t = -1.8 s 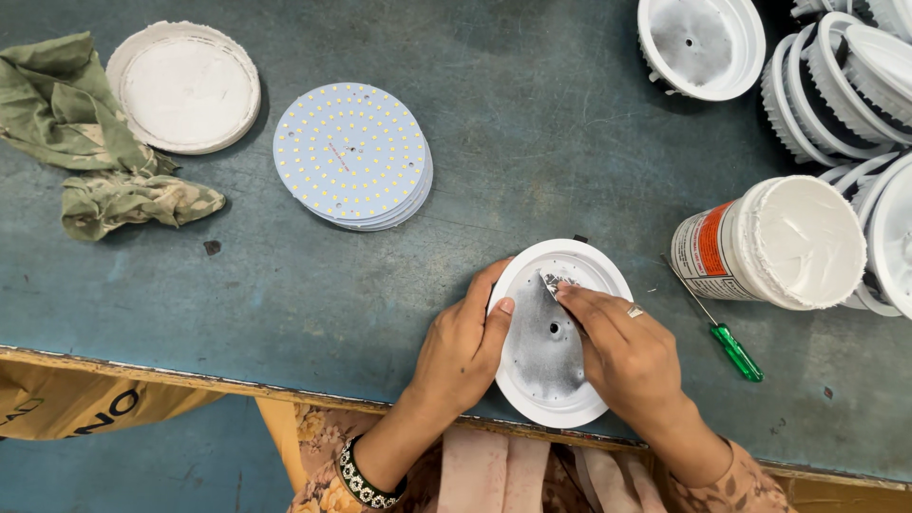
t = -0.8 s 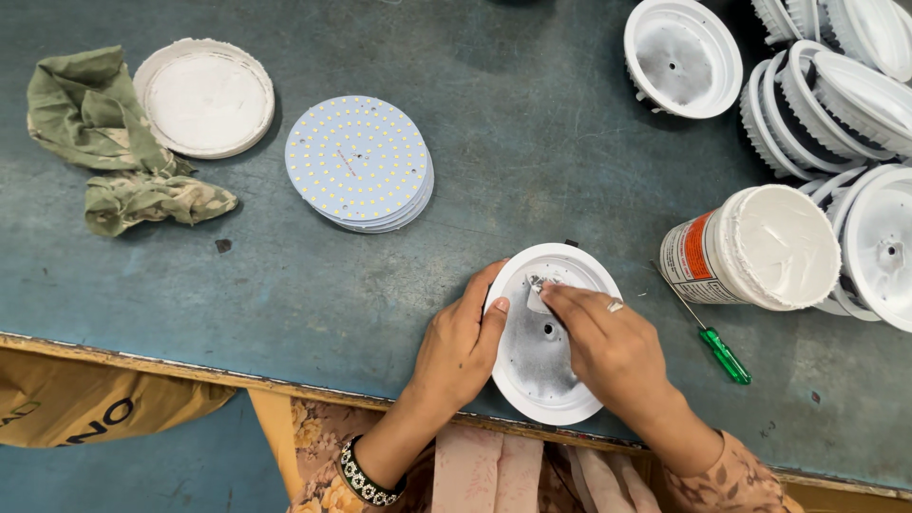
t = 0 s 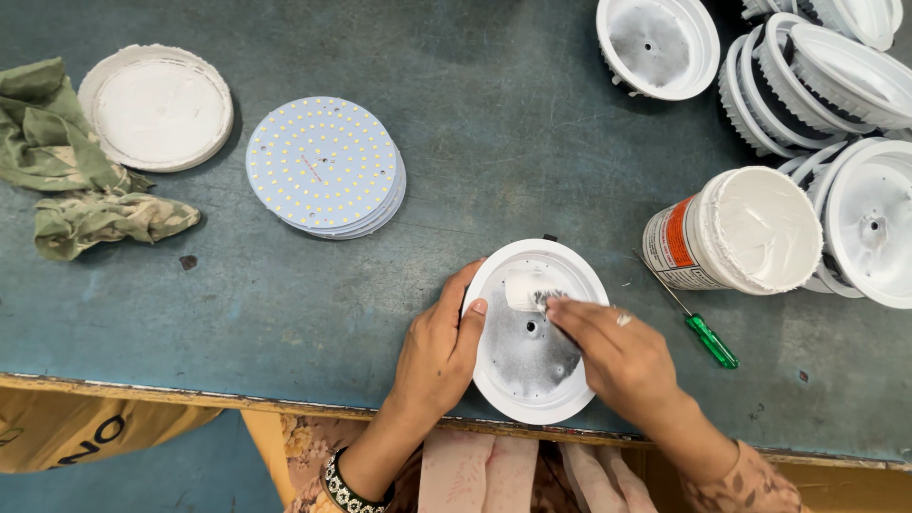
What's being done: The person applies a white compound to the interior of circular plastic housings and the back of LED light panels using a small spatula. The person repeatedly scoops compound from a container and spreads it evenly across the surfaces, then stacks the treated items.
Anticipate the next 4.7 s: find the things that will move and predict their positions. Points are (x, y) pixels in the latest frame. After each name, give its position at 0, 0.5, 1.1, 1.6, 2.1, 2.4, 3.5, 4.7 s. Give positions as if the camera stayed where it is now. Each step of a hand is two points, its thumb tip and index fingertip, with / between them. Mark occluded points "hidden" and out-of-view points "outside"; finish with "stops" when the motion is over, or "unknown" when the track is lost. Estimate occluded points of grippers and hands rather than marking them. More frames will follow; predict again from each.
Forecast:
round white plastic lamp housing: (536, 331) (523, 307) (538, 319) (543, 328) (544, 328) (542, 327) (518, 293) (530, 314)
small metal spatula: (550, 302) (582, 310) (566, 278) (545, 282) (566, 348) (559, 282) (605, 321) (527, 267)
left hand: (477, 301)/(479, 262) (463, 297)/(458, 262) (482, 281)/(475, 254) (487, 302)/(481, 268) (485, 302)/(478, 268) (485, 301)/(478, 268) (462, 330)/(451, 292) (474, 291)/(472, 262)
right hand: (583, 330)/(555, 307) (620, 337)/(609, 313) (595, 310)/(580, 279) (571, 315)/(548, 285) (593, 386)/(567, 353) (606, 323)/(578, 294) (637, 350)/(625, 327) (551, 303)/(528, 274)

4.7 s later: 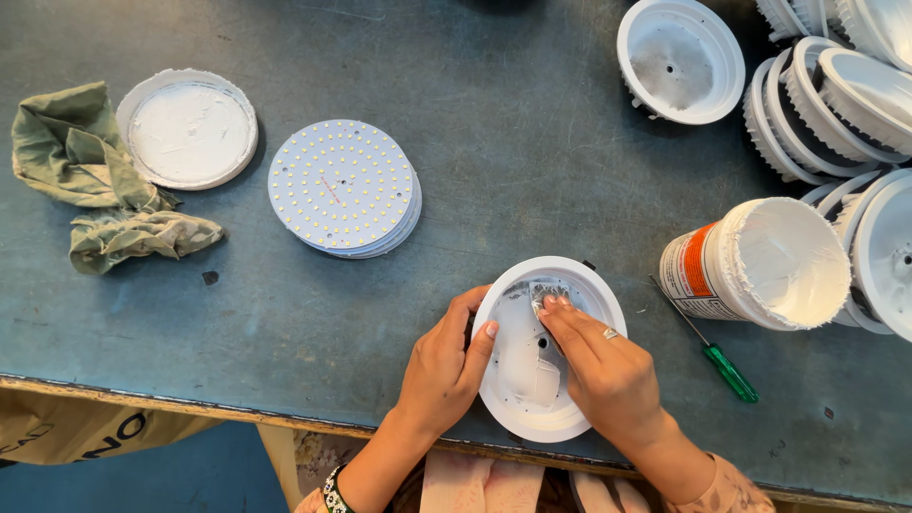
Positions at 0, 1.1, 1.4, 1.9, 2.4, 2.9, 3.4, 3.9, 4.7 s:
small metal spatula: (546, 299) (802, 264) (827, 262) (854, 292) (586, 310) (564, 304) (565, 340) (543, 299) (558, 295)
right hand: (570, 336)/(547, 307) (792, 272)/(777, 262) (823, 263)/(796, 261) (867, 295)/(830, 279) (632, 342)/(604, 321) (586, 334)/(567, 311) (604, 374)/(574, 347) (578, 321)/(549, 302) (598, 320)/(571, 298)

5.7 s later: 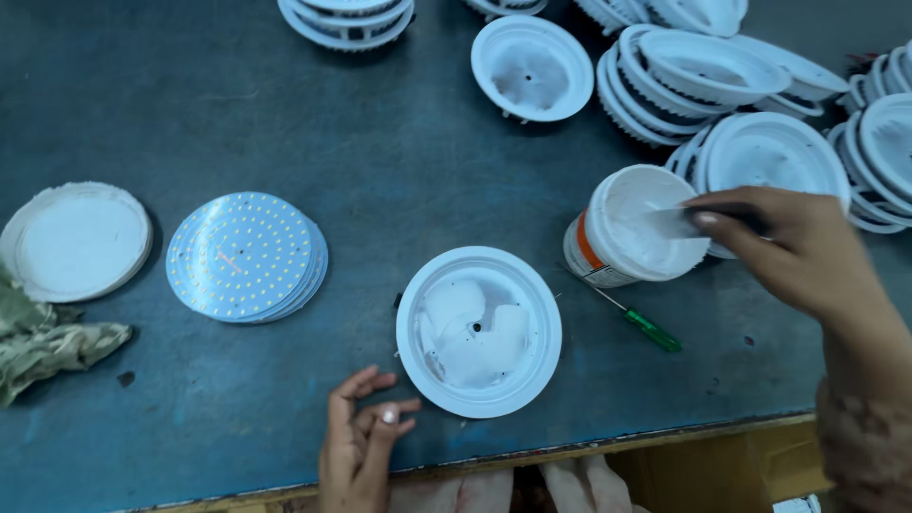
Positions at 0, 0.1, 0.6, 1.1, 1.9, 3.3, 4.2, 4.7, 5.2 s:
small metal spatula: (698, 219) (673, 216) (687, 232) (685, 226) (478, 301) (498, 331) (627, 298) (699, 204) (647, 209)
round LED panel with metal back: (239, 255) (239, 255) (239, 255) (239, 255) (239, 255) (239, 255) (239, 255) (246, 241) (257, 350)
left hand: (391, 407)/(374, 370) (399, 392)/(379, 354) (422, 379)/(396, 345) (417, 360)/(391, 324) (421, 322)/(406, 303) (418, 323)/(402, 306) (372, 310)/(330, 268) (294, 279)/(243, 185) (218, 301)/(258, 280)
right hand: (707, 223)/(697, 205) (667, 221)/(656, 212) (682, 231)/(664, 228) (705, 229)/(686, 215) (521, 331)/(478, 310) (542, 361)/(499, 336) (664, 326)/(651, 307) (714, 204)/(707, 180) (655, 179)/(646, 166)

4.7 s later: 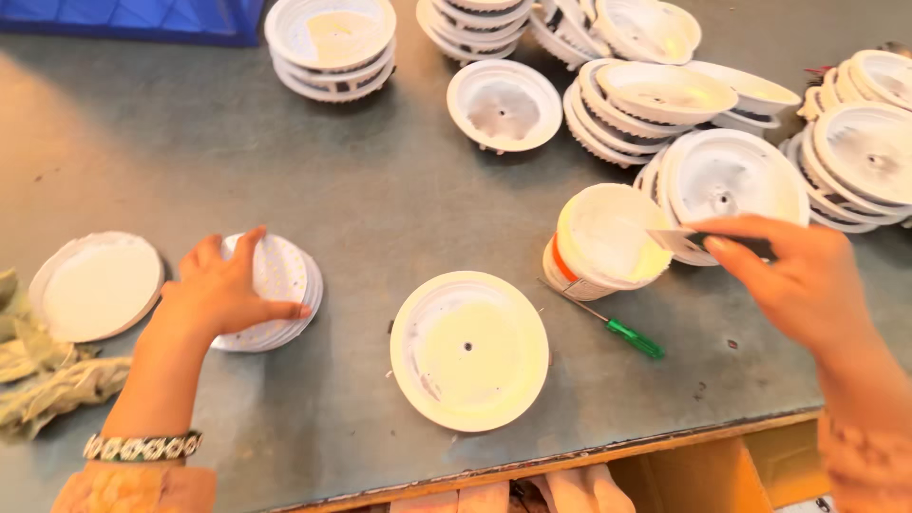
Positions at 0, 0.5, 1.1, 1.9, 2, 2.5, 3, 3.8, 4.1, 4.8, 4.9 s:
small metal spatula: (698, 242) (648, 246) (605, 248) (653, 235) (651, 243) (635, 265) (700, 246) (660, 317) (452, 417) (382, 486) (395, 493)
round LED panel with metal back: (259, 285) (267, 391) (288, 419) (276, 418) (275, 419) (273, 423) (285, 429) (315, 465) (363, 466) (325, 462) (318, 461)
left hand: (304, 320)/(258, 231) (231, 344)/(271, 320) (250, 381)/(284, 366) (228, 376)/(275, 357) (228, 377)/(277, 356) (204, 368)/(286, 351) (224, 373)/(300, 352) (253, 421)/(333, 370) outside/(332, 365) (231, 508)/(276, 385) (218, 510)/(264, 383)
right hand: (712, 243)/(705, 219) (653, 218)/(643, 205) (615, 258)/(599, 254) (691, 253)/(668, 230) (694, 259)/(665, 236) (679, 279)/(651, 260) (725, 245)/(705, 230) (686, 309)/(669, 296) (501, 428)/(480, 414) outside/(402, 503) outside/(418, 510)

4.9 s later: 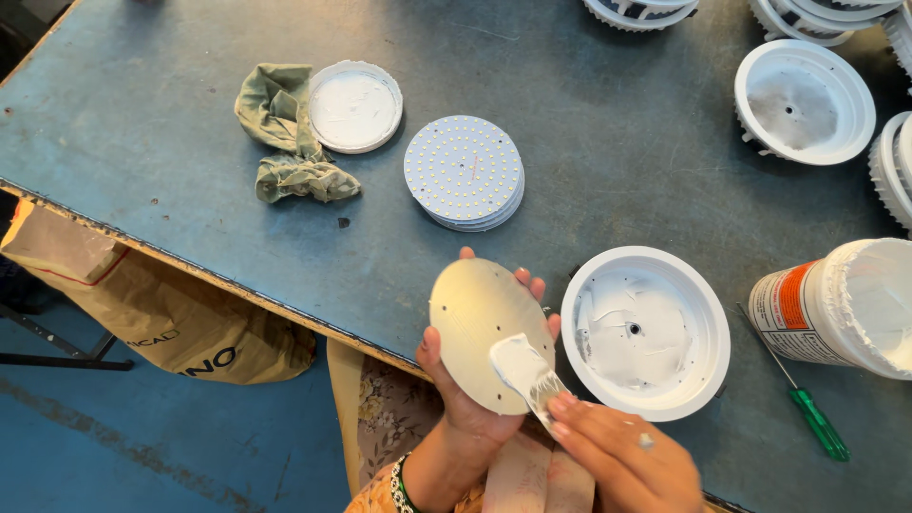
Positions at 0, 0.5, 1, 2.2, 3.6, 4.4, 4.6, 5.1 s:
small metal spatula: (546, 398) (557, 381) (576, 361) (607, 360) (620, 366) (635, 373) (646, 331) (630, 278)
round LED panel with metal back: (492, 336) (531, 343) (544, 346) (568, 323) (560, 307) (554, 298) (582, 319) (604, 350)
left hand: (423, 328)/(466, 255) (483, 340)/(522, 253) (497, 343)/(539, 254) (532, 316)/(550, 238) (518, 295)/(539, 225) (505, 287)/(524, 224) (539, 308)/(566, 231) (572, 333)/(604, 269)
right hand: (579, 453)/(565, 422) (602, 413)/(578, 398) (615, 393)/(608, 381) (654, 387)/(645, 365) (663, 391)/(648, 365) (686, 400)/(676, 377) (699, 357)/(690, 332) (674, 303)/(666, 281)

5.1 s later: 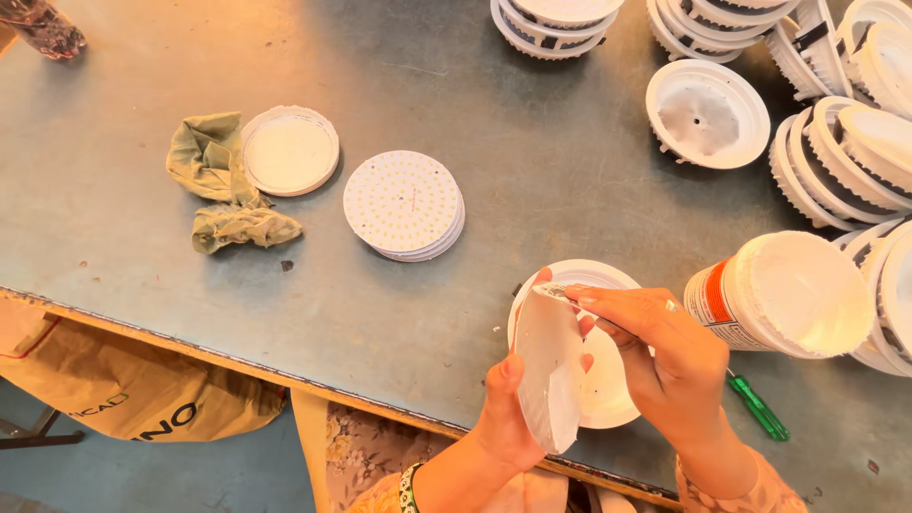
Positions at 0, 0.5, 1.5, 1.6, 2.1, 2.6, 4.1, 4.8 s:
small metal spatula: (560, 296) (549, 311) (554, 318) (559, 318) (549, 319) (542, 304) (540, 322) (531, 318)
round LED panel with metal back: (547, 368) (544, 366) (533, 365) (528, 363) (524, 357) (534, 369) (523, 377) (527, 381)
left hand: (509, 358)/(544, 287) (497, 346)/(536, 281) (474, 356)/(522, 271) (460, 348)/(521, 271) (466, 340)/(516, 267) (487, 360)/(522, 277) (471, 373)/(513, 281) (477, 381)/(516, 285)
right hand: (603, 316)/(591, 297) (587, 340)/(579, 320) (598, 339)/(587, 319) (601, 340)/(592, 317) (590, 339)/(578, 323) (583, 329)/(575, 311) (579, 351)/(577, 334) (575, 350)/(565, 330)

